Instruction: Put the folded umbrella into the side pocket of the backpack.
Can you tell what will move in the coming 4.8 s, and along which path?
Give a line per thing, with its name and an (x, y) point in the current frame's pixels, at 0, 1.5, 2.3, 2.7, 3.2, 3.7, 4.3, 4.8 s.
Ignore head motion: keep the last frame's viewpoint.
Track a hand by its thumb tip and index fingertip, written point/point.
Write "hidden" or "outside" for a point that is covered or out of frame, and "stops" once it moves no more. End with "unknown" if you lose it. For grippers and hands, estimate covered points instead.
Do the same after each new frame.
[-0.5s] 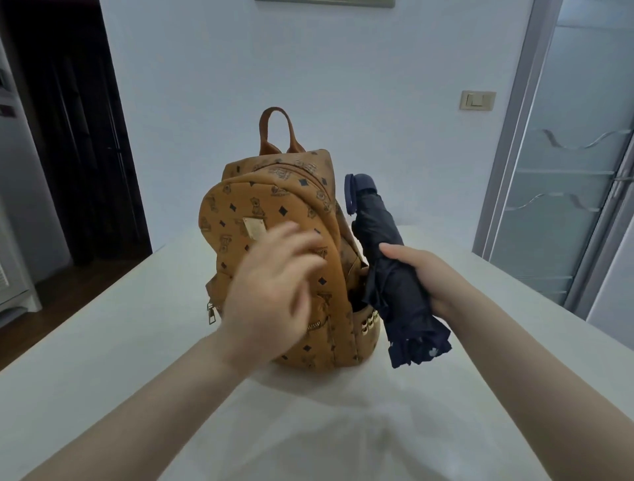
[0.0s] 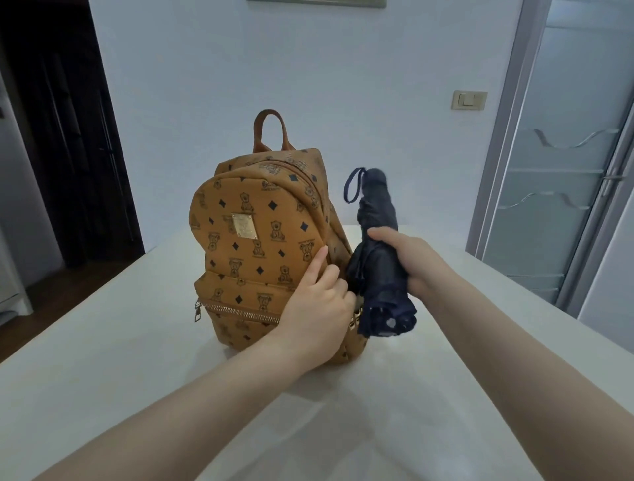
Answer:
folded dark navy umbrella: (381, 256) (393, 221) (344, 248) (342, 249) (346, 246) stops
tan patterned backpack: (272, 253) (283, 253) (285, 255) (286, 255) (294, 258) (296, 261) (296, 261) (291, 264)
left hand: (333, 315)/(328, 316) (344, 296)/(356, 299) (330, 279)/(336, 274) (328, 270)/(339, 262) (291, 200)/(288, 161) (273, 166)/(282, 157) (279, 162)/(286, 147) (233, 204)/(227, 197)
right hand: (364, 233)/(362, 247) (374, 217)/(381, 225) (338, 270)/(358, 281) (334, 278)/(349, 278) (350, 221)/(354, 221) (322, 175)/(331, 177) (304, 162)/(305, 155) (311, 180)/(318, 177)

